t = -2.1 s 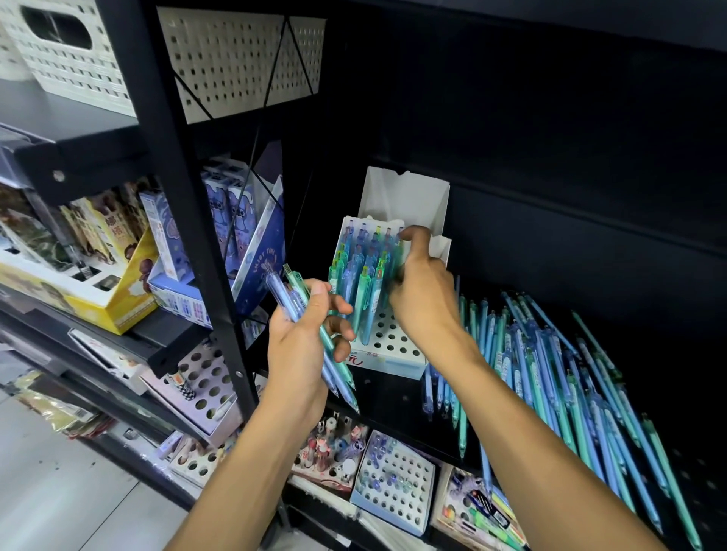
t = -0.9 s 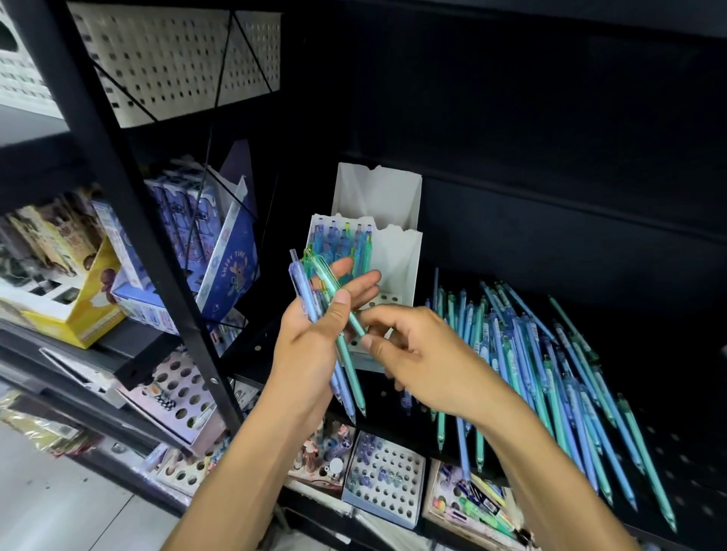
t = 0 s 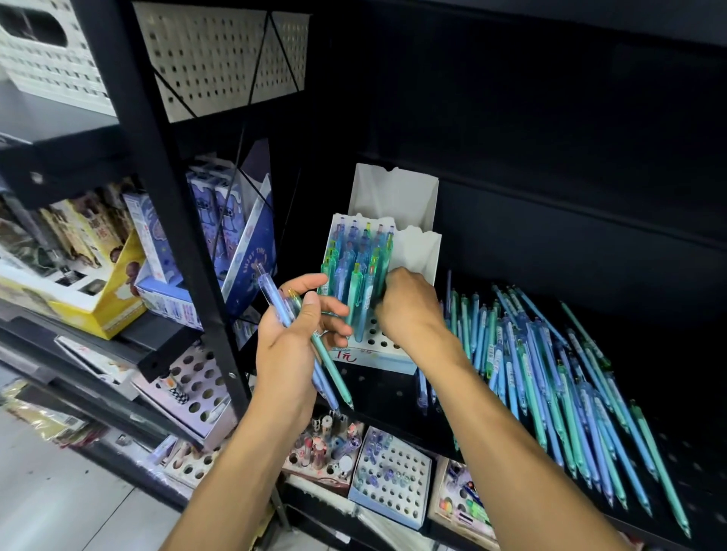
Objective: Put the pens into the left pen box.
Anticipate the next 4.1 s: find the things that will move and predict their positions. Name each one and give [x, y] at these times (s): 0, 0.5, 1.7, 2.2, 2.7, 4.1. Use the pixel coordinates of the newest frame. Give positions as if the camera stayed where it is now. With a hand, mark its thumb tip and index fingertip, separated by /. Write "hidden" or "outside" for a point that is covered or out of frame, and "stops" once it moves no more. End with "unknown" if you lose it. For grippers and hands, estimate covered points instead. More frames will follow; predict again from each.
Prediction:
green pen: [324, 354] [348, 353] hidden hidden hidden hidden
lavender-blue pen: [295, 335] [317, 338] [318, 337] [426, 296] [379, 298] [380, 300]
lavender-blue pen: [300, 347] [321, 347] [312, 338] [302, 321] [301, 330] [367, 307]
left hand: [314, 296]/[328, 283] [333, 287]/[349, 271] [328, 287]/[348, 278] [309, 276]/[335, 258] [310, 283]/[339, 276] [346, 342]/[326, 277]
right hand: [389, 306]/[385, 301] [340, 358]/[339, 343] [350, 332]/[347, 334] [410, 312]/[411, 308] [372, 313]/[376, 320] [373, 327]/[376, 329]

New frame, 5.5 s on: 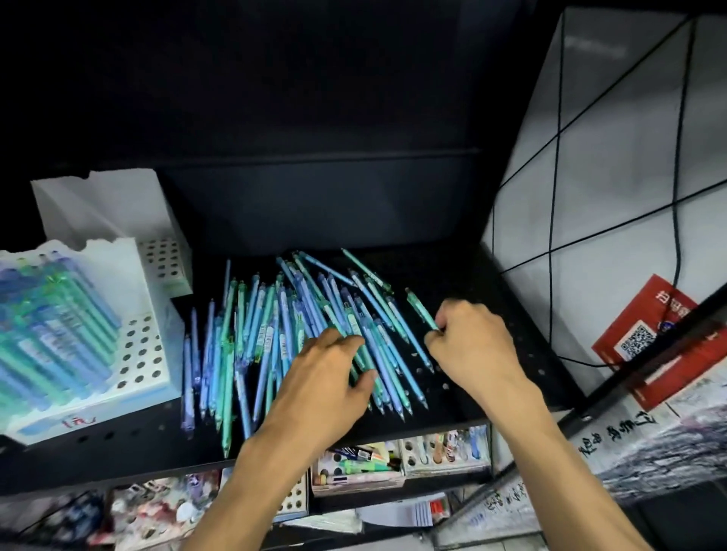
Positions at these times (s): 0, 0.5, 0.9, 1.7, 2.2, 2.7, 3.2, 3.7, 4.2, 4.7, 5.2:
bunch of blue and green pens: [392, 324] [386, 332] [379, 322] [396, 323] [416, 327] [429, 320] [453, 321] [471, 281] [348, 260] [311, 283] [299, 271]
lavender-blue pen: hidden hidden hidden hidden hidden hidden hidden hidden hidden [399, 234] [381, 324]
left hand: [378, 362]/[370, 322] [359, 362]/[365, 335] [363, 365]/[367, 338] [354, 274]/[373, 240] [369, 278]/[371, 257] [383, 296]/[385, 278] [377, 286]/[380, 272] [368, 273]/[373, 262] [354, 231]/[375, 242] [295, 246]/[312, 252] [271, 230]/[292, 241]
right hand: [428, 327]/[437, 326] [365, 344]/[402, 313] [373, 347]/[411, 312] [394, 346]/[420, 320] [418, 354]/[443, 312] [447, 343]/[457, 331] [477, 342]/[478, 325] [470, 300]/[482, 297] [345, 284]/[348, 245] [380, 220]/[376, 235] [383, 321]/[390, 333]

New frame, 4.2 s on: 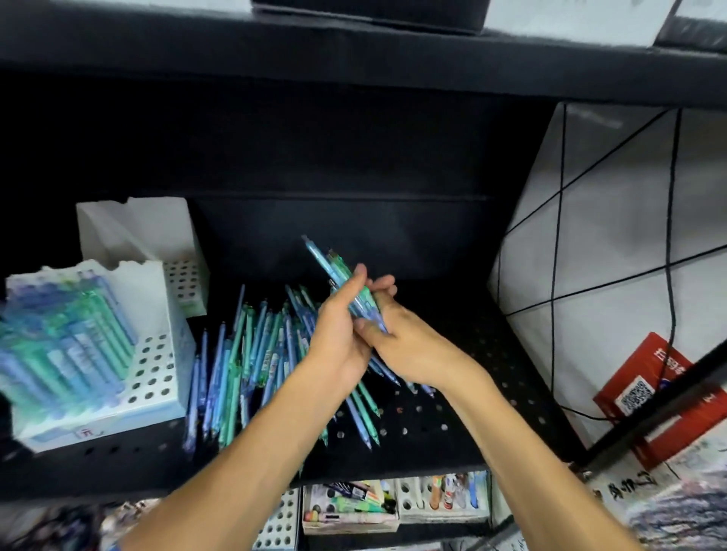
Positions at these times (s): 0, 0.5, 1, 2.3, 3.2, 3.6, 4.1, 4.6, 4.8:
bunch of blue and green pens: [357, 295] [320, 314] [310, 302] [320, 326] [306, 336] [331, 335] [278, 330] [285, 331] [292, 331]
lavender-blue pen: hidden [406, 274] [383, 360] [333, 305] hidden hidden hidden hidden hidden
few blue and green pens: hidden hidden hidden [401, 346] [438, 336] [335, 306] hidden hidden hidden
left hand: [364, 269]/[383, 280] [307, 278]/[323, 285] [286, 262]/[305, 273] [331, 287]/[348, 285] [327, 300]/[313, 305] [358, 290]/[359, 299] [285, 286]/[293, 302] [307, 304]/[301, 301] [314, 302]/[307, 300]
right hand: [352, 318]/[357, 281] [389, 261]/[384, 274] [386, 356]/[392, 369] [332, 258]/[331, 296] [429, 339]/[445, 344] [335, 318]/[338, 326] [367, 328]/[377, 313] [368, 331]/[387, 325] [369, 328]/[389, 328]

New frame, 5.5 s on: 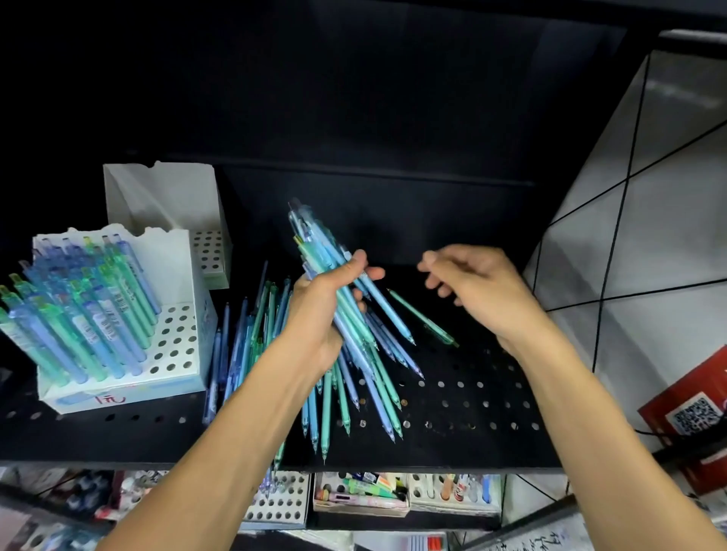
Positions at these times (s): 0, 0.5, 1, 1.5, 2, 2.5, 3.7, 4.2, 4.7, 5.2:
bunch of blue and green pens: [343, 301] [458, 318] [328, 294] [60, 297] outside outside outside outside outside [10, 390]
green pen: [423, 317] [423, 317] [416, 311] [220, 253] [73, 278] [51, 278] hidden hidden hidden hidden
light blue pen: hidden hidden hidden hidden hidden hidden [99, 247] [136, 280] [147, 275] [116, 282]
left hand: [369, 257]/[368, 264] [494, 331]/[481, 316] [350, 254]/[342, 257] [76, 243]/[78, 260] outside outside [13, 333]/[12, 317] [18, 343]/[20, 325] [15, 343]/[20, 326] [36, 339]/[47, 322]
right hand: [427, 254]/[418, 269] [517, 286]/[503, 287] [420, 320]/[426, 319] [281, 254]/[264, 239] [151, 252]/[151, 246] [133, 261]/[137, 267] [113, 172]/[95, 165] [125, 228]/[115, 228] [143, 224]/[139, 220] [81, 225]/[103, 223]

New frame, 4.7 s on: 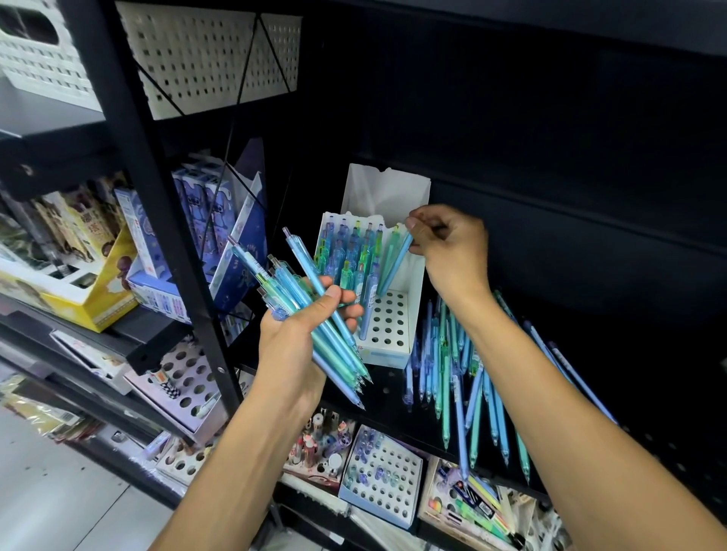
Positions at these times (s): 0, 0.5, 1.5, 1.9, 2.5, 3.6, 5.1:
bunch of blue and green pens: [312, 322] [324, 327] [315, 337] [317, 337] [319, 336] [364, 352] [358, 369]
light blue pen: [312, 275] [327, 276] [393, 271] [398, 270] [389, 273] hidden hidden
left hand: [339, 294]/[337, 282] [351, 295]/[351, 284] [342, 304]/[337, 298] [345, 304]/[343, 297] [346, 302]/[344, 295] [407, 352]/[407, 337] [399, 356]/[403, 342]
right hand: [409, 222]/[407, 219] [387, 215]/[389, 216] [405, 243]/[408, 225] [411, 241]/[414, 223] [395, 256]/[397, 240] [366, 215]/[360, 208] [379, 264]/[369, 270]

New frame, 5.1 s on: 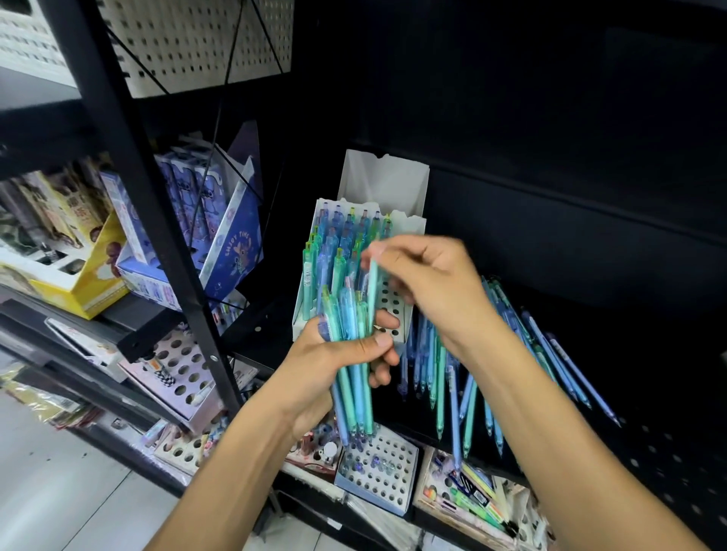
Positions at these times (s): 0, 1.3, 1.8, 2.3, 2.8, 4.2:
bunch of blue and green pens: [350, 358] [343, 353] [301, 345] [305, 343] [359, 352] [336, 340]
green pen: hidden [354, 324] [429, 249] [375, 301] hidden [387, 282]
light blue pen: hidden hidden hidden hidden [373, 302] [395, 248]
left hand: [391, 345]/[395, 331] [380, 327]/[386, 320] [326, 304]/[326, 306] [330, 293]/[332, 298] [406, 322]/[395, 321] [378, 312]/[370, 313]
right hand: [372, 251]/[362, 257] [347, 300]/[348, 291] [468, 205]/[470, 198] [373, 279]/[376, 270] [370, 299]/[373, 276] [406, 230]/[400, 213]

